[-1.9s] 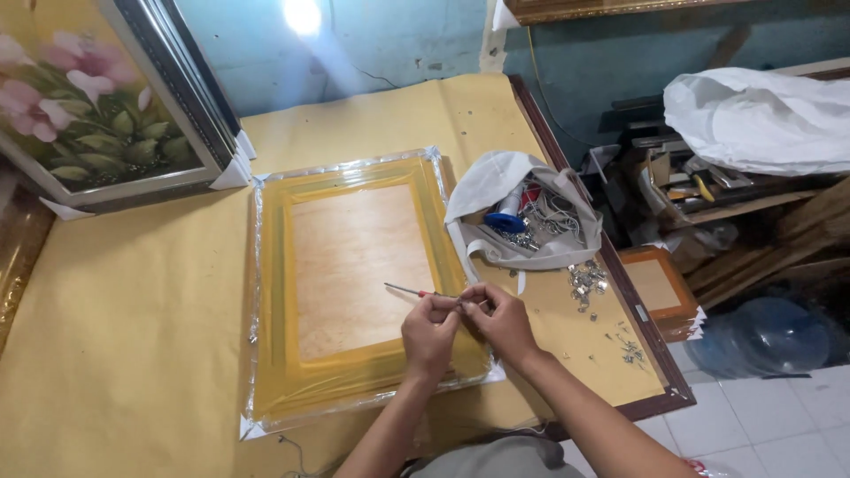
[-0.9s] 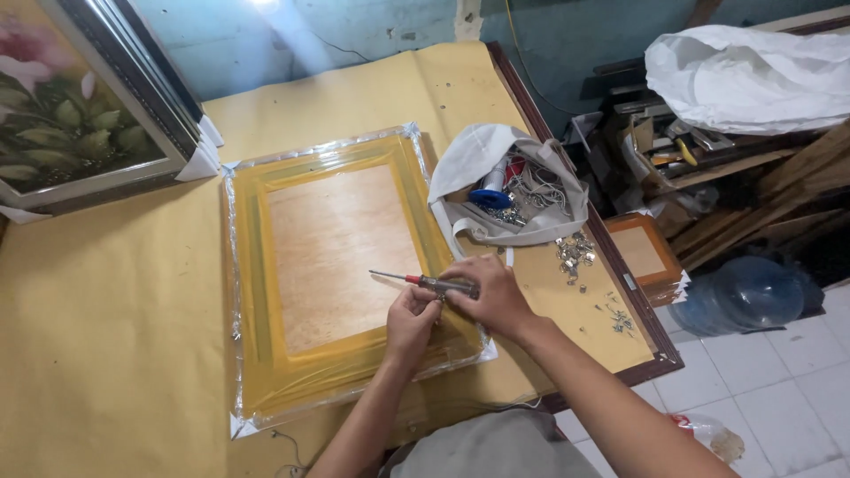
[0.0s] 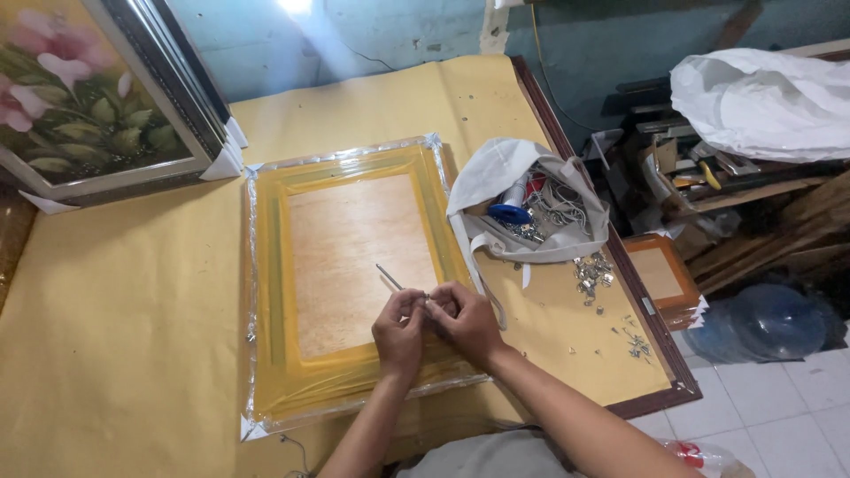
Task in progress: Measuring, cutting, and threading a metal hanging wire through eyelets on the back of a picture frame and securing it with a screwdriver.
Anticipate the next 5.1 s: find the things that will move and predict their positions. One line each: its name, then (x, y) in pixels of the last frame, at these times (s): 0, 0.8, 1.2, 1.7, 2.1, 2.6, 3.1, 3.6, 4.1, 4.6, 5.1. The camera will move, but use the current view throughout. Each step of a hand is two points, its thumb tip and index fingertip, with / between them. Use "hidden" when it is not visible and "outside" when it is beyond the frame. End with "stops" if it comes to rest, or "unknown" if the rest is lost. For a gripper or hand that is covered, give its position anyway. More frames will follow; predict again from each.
screwdriver with clear handle and red collar: (405, 292) (405, 294) (400, 294) (381, 306) (426, 285) (481, 261) (462, 269) (464, 271) (459, 272) stops
small metal hanger eyelet with screw: (425, 300) (427, 298) (410, 303) (387, 311) (395, 300) (440, 283) stops
left hand: (424, 299)/(423, 291) (427, 302)/(425, 297) (414, 306)/(410, 297) (386, 314)/(384, 307) (393, 307)/(389, 302) (434, 288)/(435, 278) (435, 289)/(436, 283) (433, 290)/(432, 279) (433, 292)/(431, 279) (432, 287)/(441, 283) (433, 292)/(437, 285)
right hand: (426, 301)/(432, 294) (432, 293)/(429, 299) (407, 304)/(409, 303) (403, 350)/(391, 313) (451, 297)/(446, 285) (510, 259)/(498, 235) (486, 269)/(471, 243) (480, 272)/(464, 247) (475, 277)/(459, 255) stops

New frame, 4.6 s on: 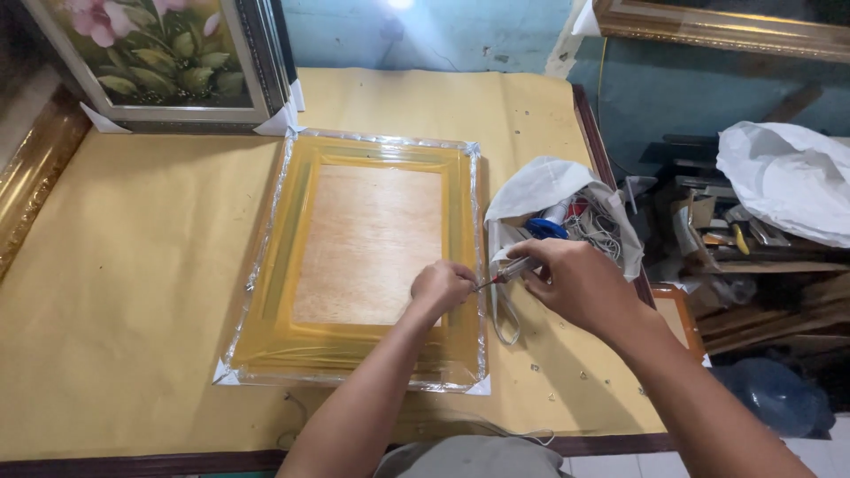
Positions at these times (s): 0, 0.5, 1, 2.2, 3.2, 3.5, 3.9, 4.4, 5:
left hand: (468, 285)/(477, 283) (468, 290)/(472, 284) (470, 286)/(478, 283) (468, 290)/(474, 283) (470, 292)/(472, 283) (472, 292)/(473, 284) (473, 291)/(473, 282) (427, 232)/(464, 269) (429, 232)/(466, 271)
right hand: (528, 280)/(512, 254) (532, 277)/(516, 252) (535, 277)/(521, 264) (515, 261)/(513, 264) (530, 265)/(515, 251) (511, 245)/(526, 257) (514, 258)/(512, 266) (519, 249)/(537, 266) (515, 260)/(531, 278)

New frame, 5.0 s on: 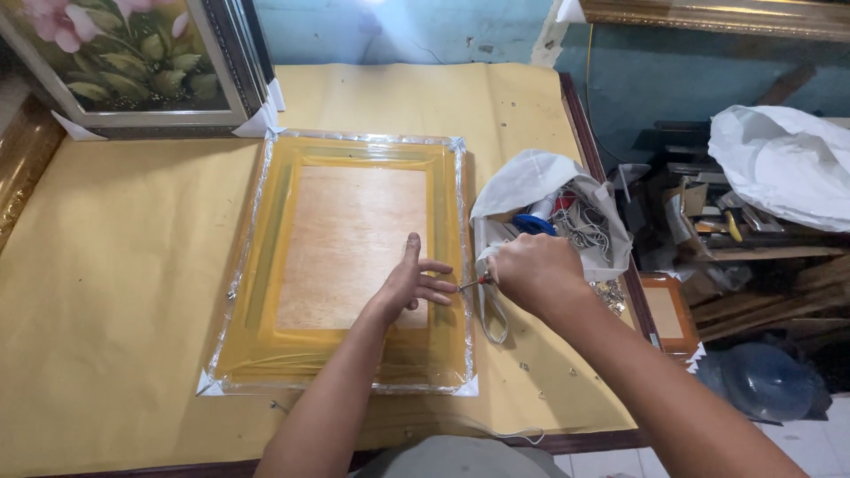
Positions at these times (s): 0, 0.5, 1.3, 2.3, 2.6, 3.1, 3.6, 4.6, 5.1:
left hand: (411, 233)/(452, 272) (410, 236)/(450, 272) (422, 240)/(454, 281) (420, 237)/(455, 280) (420, 239)/(455, 281) (427, 241)/(442, 297) (451, 281)/(448, 276) (457, 300)/(453, 299) (456, 299)/(451, 300)
right hand: (497, 261)/(515, 278) (491, 259)/(511, 275) (496, 256)/(519, 269) (493, 260)/(518, 271) (495, 258)/(518, 271) (495, 257)/(519, 269) (494, 261)/(517, 266) (486, 262)/(493, 265) (484, 258)/(504, 270)

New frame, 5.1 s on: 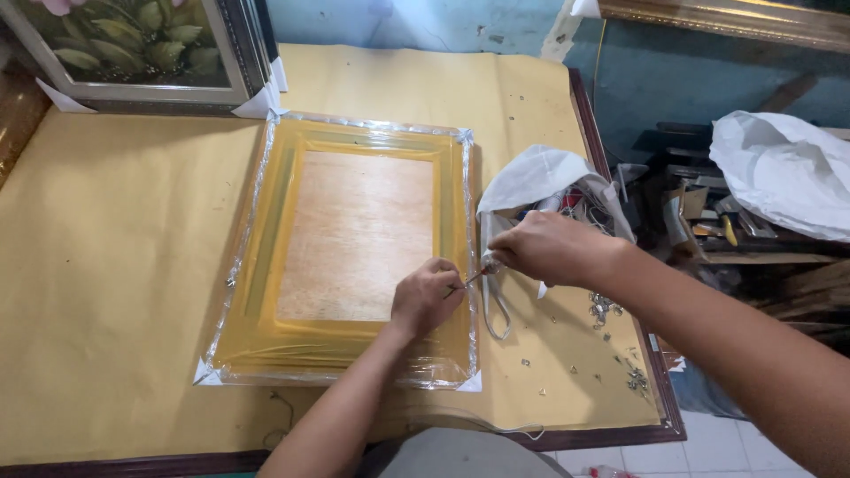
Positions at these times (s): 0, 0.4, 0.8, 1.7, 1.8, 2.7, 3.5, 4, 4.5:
screwdriver with clear handle and red collar: (491, 266) (487, 267) (496, 266) (496, 275) (497, 276) (506, 280) (498, 280) (497, 266) (496, 267)
left hand: (461, 292)/(456, 292) (464, 294)/(459, 285) (460, 286)/(461, 282) (457, 280)/(462, 280) (457, 280)/(463, 281) (465, 279)/(451, 273) (464, 280)/(465, 273) stops
right hand: (495, 252)/(515, 264) (512, 257)/(493, 270) (499, 238)/(530, 250) (507, 266)/(507, 249) (510, 276)/(507, 256) (501, 298)/(491, 249) (492, 273)/(517, 250) (523, 265)/(505, 258) (515, 259)/(495, 257)

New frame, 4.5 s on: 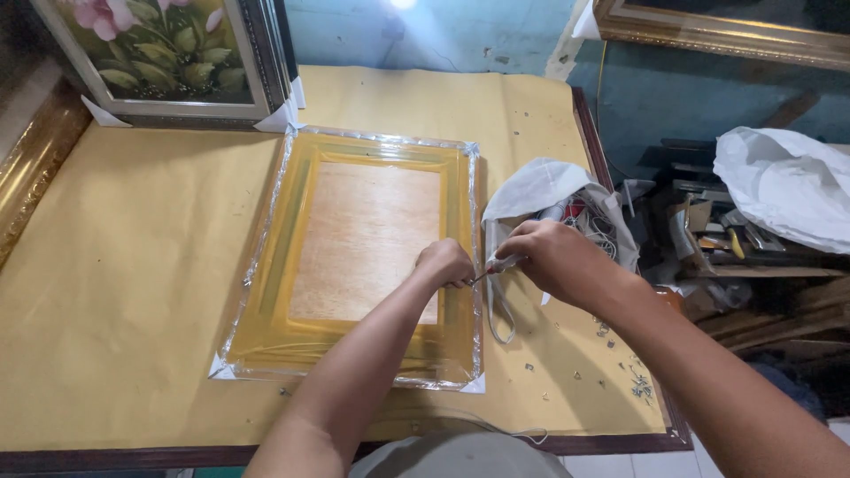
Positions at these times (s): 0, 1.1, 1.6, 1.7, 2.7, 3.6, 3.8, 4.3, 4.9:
right hand: (518, 260)/(498, 257) (512, 251)/(507, 255) (501, 256)/(498, 260) (501, 248)/(514, 256) (494, 254)/(501, 256) (515, 259)/(495, 265) (494, 246)/(513, 259) (502, 245)/(517, 252) (506, 235)/(513, 242)

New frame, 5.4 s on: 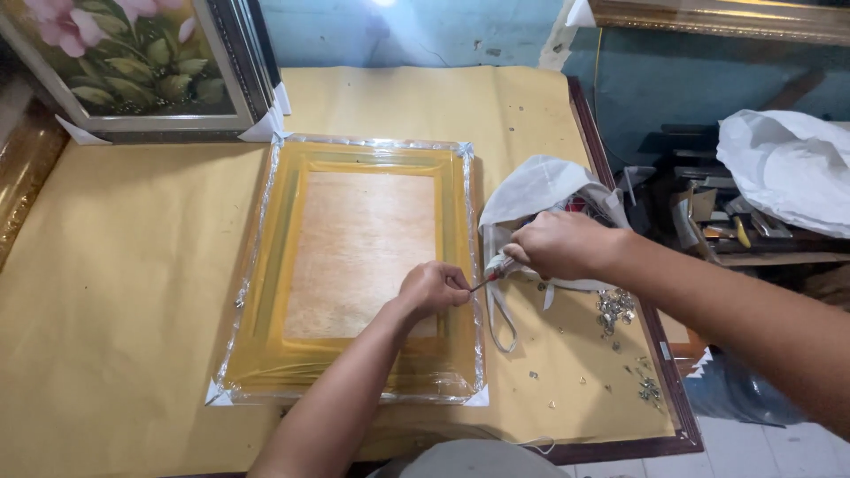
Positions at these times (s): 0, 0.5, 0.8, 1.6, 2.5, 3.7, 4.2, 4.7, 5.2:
left hand: (469, 299)/(468, 291) (469, 303)/(465, 292) (469, 297)/(463, 296) (470, 297)/(461, 296) (470, 298)/(461, 295) (480, 311)/(465, 294) (486, 315)/(466, 293) stops
right hand: (511, 250)/(529, 262) (504, 255)/(513, 258) (504, 265)/(493, 272) (491, 264)/(499, 274) (492, 274)/(477, 248) (504, 269)/(504, 279) (488, 264)/(490, 268) (515, 284)/(499, 293) (495, 271)/(505, 254)

